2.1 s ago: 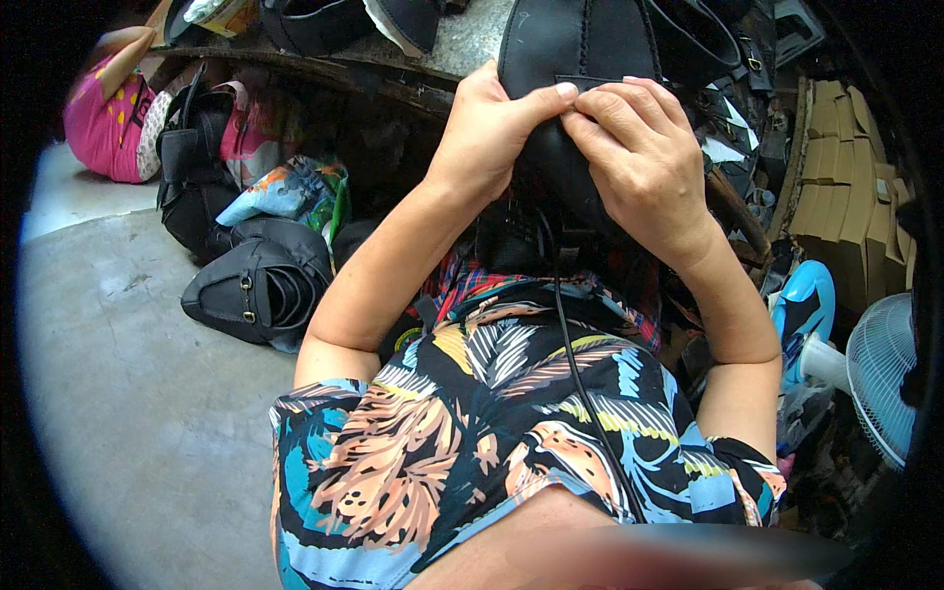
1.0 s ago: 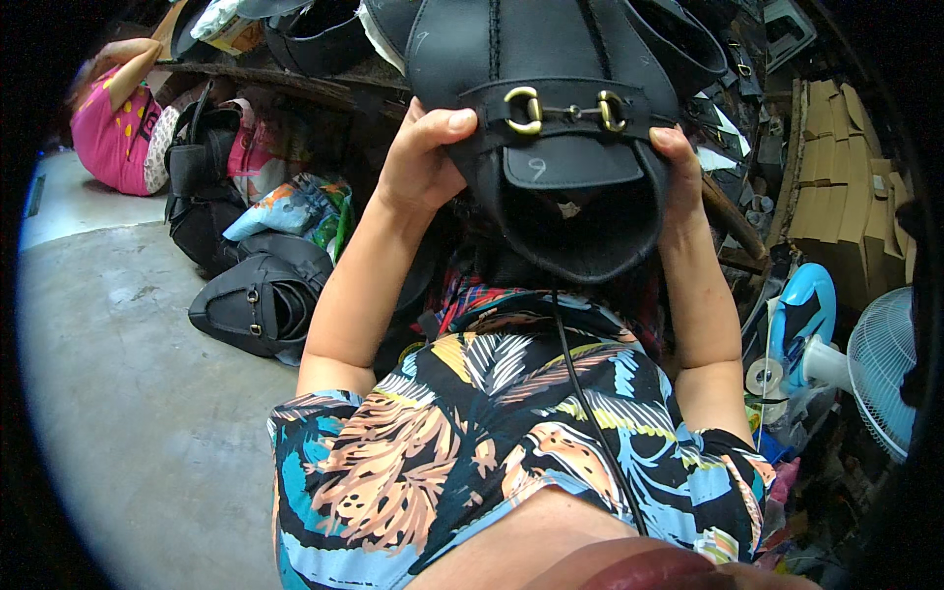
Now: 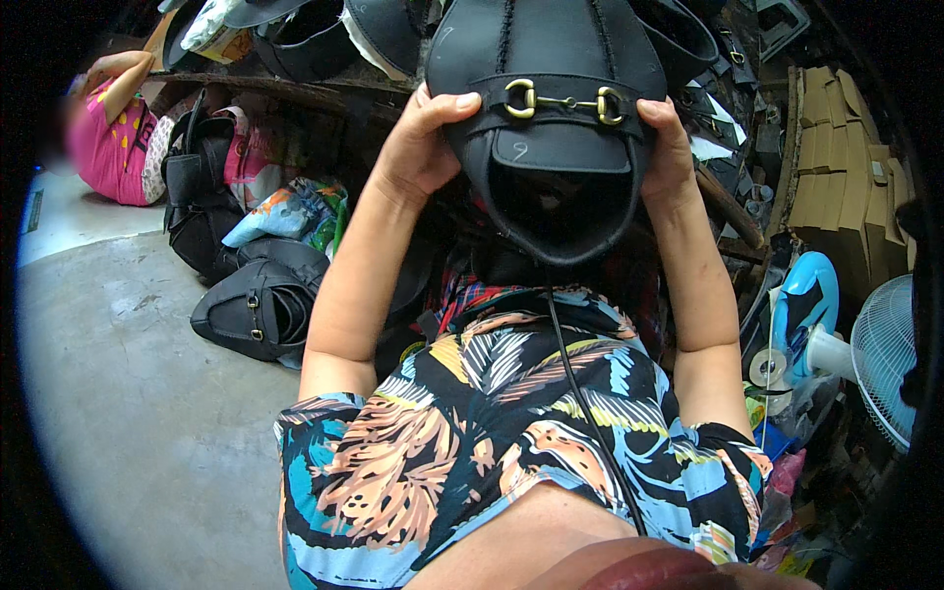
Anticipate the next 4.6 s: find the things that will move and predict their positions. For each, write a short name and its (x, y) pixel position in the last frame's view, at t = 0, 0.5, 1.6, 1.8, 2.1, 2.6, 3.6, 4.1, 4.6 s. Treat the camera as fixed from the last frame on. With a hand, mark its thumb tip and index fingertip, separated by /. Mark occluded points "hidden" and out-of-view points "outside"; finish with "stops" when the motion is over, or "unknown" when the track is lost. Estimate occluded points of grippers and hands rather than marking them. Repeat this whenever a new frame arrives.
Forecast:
black loafer upper with gold buckle: (558, 103) (561, 98) (558, 94) (556, 91) (556, 100) (529, 103) (539, 77) (557, 82) (563, 94)
left hand: (471, 98)/(501, 71) (474, 99)/(504, 71) (447, 72)/(477, 45) (451, 85)/(481, 45) (479, 112)/(480, 54) (446, 98)/(458, 67) (451, 67)/(439, 46) (538, 135)/(539, 112) (470, 96)/(479, 72)
right hand: (635, 109)/(602, 85) (648, 104)/(612, 91) (651, 102)/(614, 70) (649, 102)/(611, 69) (640, 108)/(610, 71) (615, 128)/(604, 79) (627, 98)/(604, 65) (610, 105)/(592, 77) (656, 107)/(612, 66)

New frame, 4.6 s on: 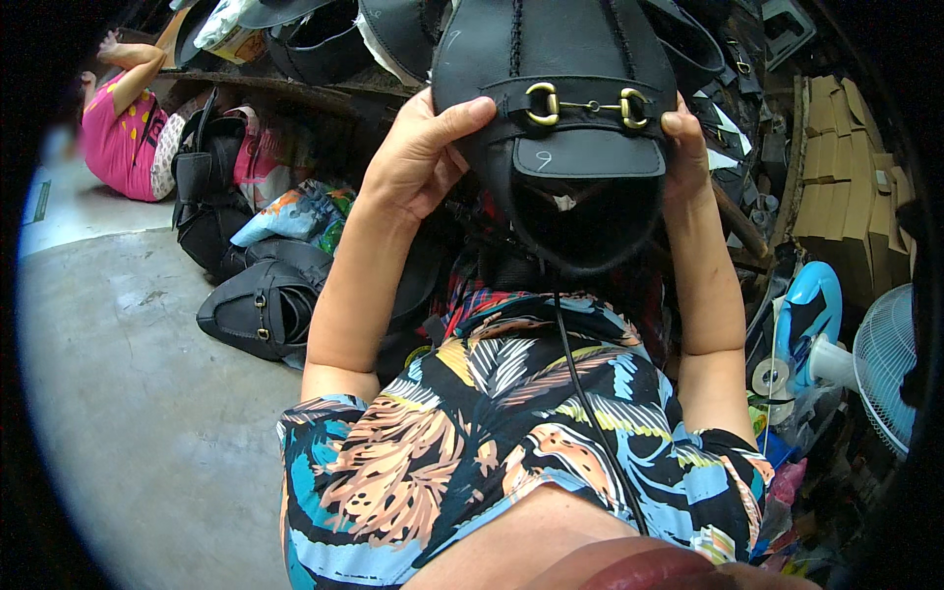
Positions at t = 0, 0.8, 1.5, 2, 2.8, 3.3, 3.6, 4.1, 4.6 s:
black loafer upper with gold buckle: (572, 103) (550, 116) (570, 124) (569, 123) (552, 116) (546, 118) (551, 114) (576, 112) (552, 110)
left hand: (483, 103)/(491, 79) (470, 108)/(480, 79) (500, 129)/(502, 94) (504, 110)/(508, 99) (478, 104)/(493, 79) (472, 105)/(487, 80) (482, 97)/(493, 80) (500, 78)/(512, 65) (470, 128)/(487, 78)
right hand: (663, 117)/(621, 75) (627, 142)/(607, 92) (643, 120)/(620, 93) (642, 112)/(619, 96) (665, 100)/(623, 84) (651, 159)/(611, 92) (637, 144)/(619, 87) (668, 130)/(629, 88) (656, 137)/(625, 78)

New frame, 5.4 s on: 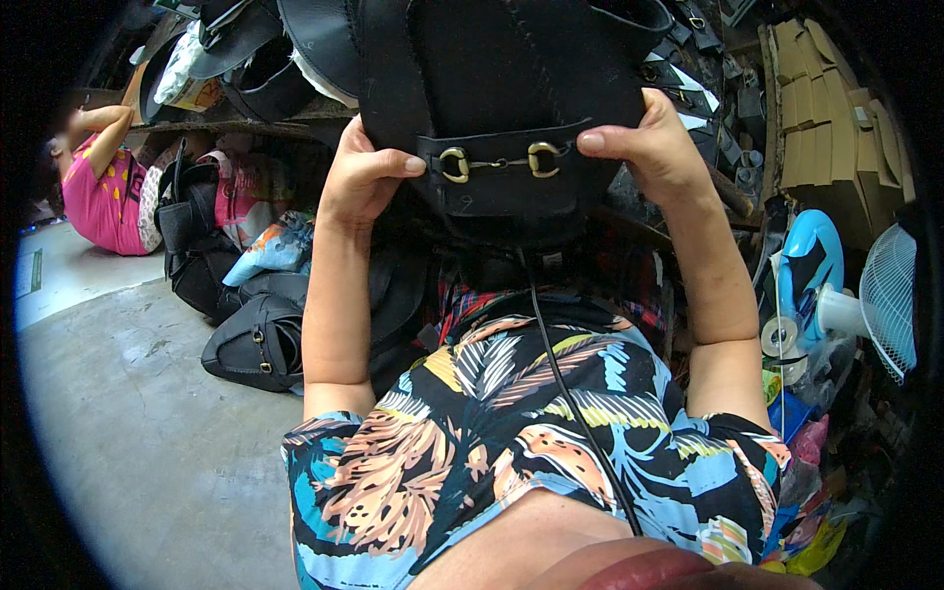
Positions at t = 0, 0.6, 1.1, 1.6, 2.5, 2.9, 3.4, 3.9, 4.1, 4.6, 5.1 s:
black loafer upper with gold buckle: (499, 118) (499, 118) (501, 92) (503, 112) (503, 93) (499, 99) (507, 100) (514, 67) (503, 76) (507, 33) (503, 27)
hammer with wooden handle: (726, 192) (726, 192) (664, 165) (696, 79) (620, 31) (530, 61) (511, 46) (566, 8) (536, 45) (525, 75) (480, 78)
left hand: (417, 162)/(421, 103) (416, 141)/(427, 91) (446, 154)/(481, 136) (463, 167)/(464, 168) (456, 144)/(465, 144) (450, 140)/(463, 140) (449, 138)/(467, 140) (487, 130)/(494, 124) (476, 132)/(485, 120) (467, 116)/(472, 105) (454, 128)/(462, 119)
right hand: (581, 150)/(573, 115) (585, 133)/(565, 99) (657, 163)/(669, 121) (715, 115)/(708, 81) (612, 48)/(596, 5) (559, 62)/(555, 36) (551, 58)/(546, 31) (591, 38)/(582, 10) (564, 64)/(563, 41) (553, 82)/(555, 56) (511, 83)/(500, 51)

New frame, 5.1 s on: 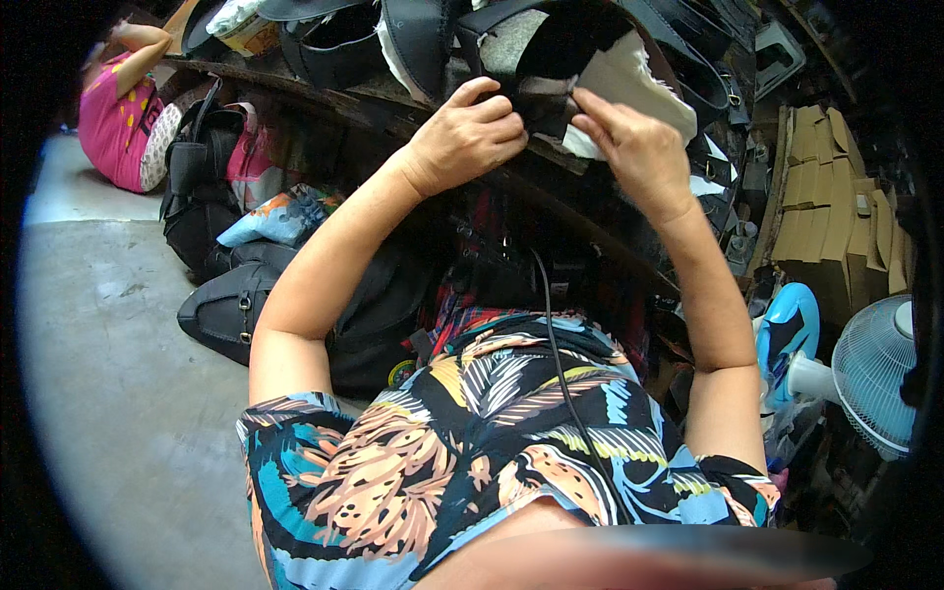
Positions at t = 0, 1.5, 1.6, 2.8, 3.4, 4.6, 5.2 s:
black loafer upper with gold buckle: (575, 62) (573, 66) (573, 70) (578, 70) (645, 61) (586, 124) (583, 108)
hammer with wooden handle: (563, 103) (594, 113) (593, 114) (616, 135) (679, 226) (724, 264) (724, 264)
left hand: (503, 142)/(513, 136) (500, 139)/(514, 135) (499, 138)/(515, 133) (518, 133)/(541, 116) (551, 63)/(575, 30) (514, 104)/(531, 89) (506, 91)/(516, 76)
right hand: (574, 115)/(570, 84) (603, 132)/(609, 101) (609, 131)/(614, 100) (624, 161)/(628, 143) (683, 217)/(692, 184) (671, 142)/(639, 114) (661, 130)/(639, 100)

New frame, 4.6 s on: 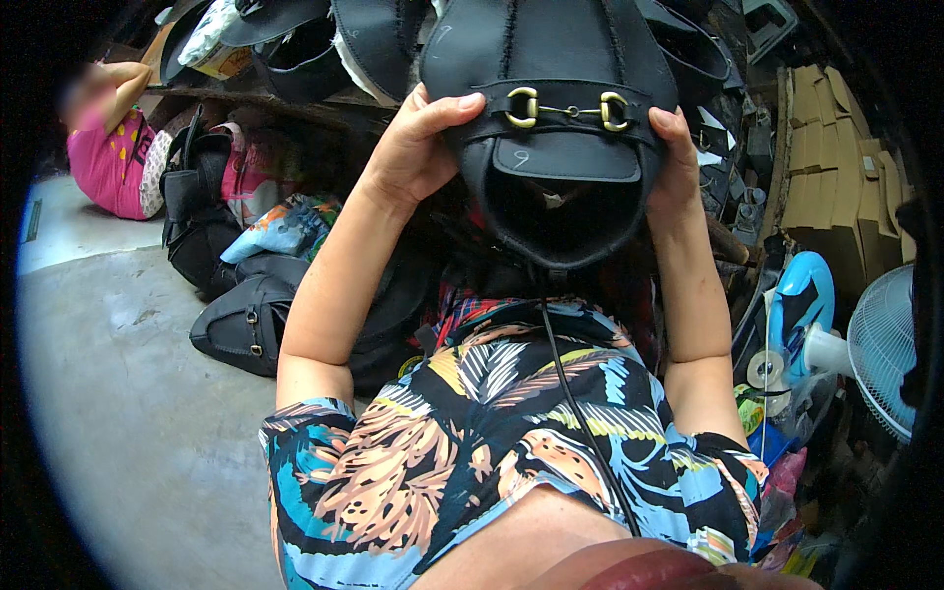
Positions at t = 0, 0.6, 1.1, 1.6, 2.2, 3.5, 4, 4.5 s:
left hand: (476, 97)/(495, 78) (469, 83)/(481, 66) (468, 86)/(474, 62) (482, 88)/(481, 62) (473, 75)/(463, 53) (531, 88)/(537, 43) (481, 98)/(493, 71) (482, 95)/(494, 63)
right hand: (652, 115)/(617, 88) (641, 103)/(616, 73) (639, 115)/(612, 86) (632, 124)/(613, 92) (630, 133)/(602, 90) (629, 113)/(611, 84) (656, 122)/(617, 85) (650, 131)/(612, 82)

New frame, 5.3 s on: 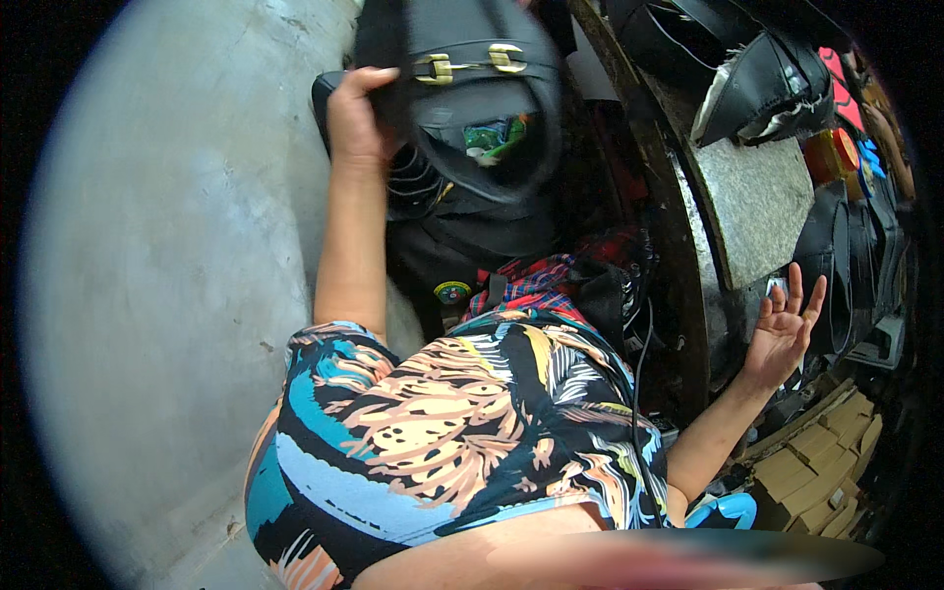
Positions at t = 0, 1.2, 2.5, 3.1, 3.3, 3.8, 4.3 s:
black loafer upper with gold buckle: (465, 74) (399, 141) (377, 126) stops
plain black loafer upper: (823, 265) (823, 265) (764, 239) (776, 249) (776, 249) (779, 242) (788, 247)
left hand: (380, 76)/(394, 61) (406, 126)/(397, 84) (738, 224)/(772, 163) (748, 180)/(755, 155) (730, 174)/(755, 156) (731, 172)/(758, 160) (752, 234)/(765, 186)
right hand: (807, 322)/(817, 276) (809, 337)/(811, 287) (808, 392)/(813, 386) (813, 329)/(816, 320) (814, 329)/(816, 321) (743, 319)/(760, 309) (736, 321)/(755, 315)

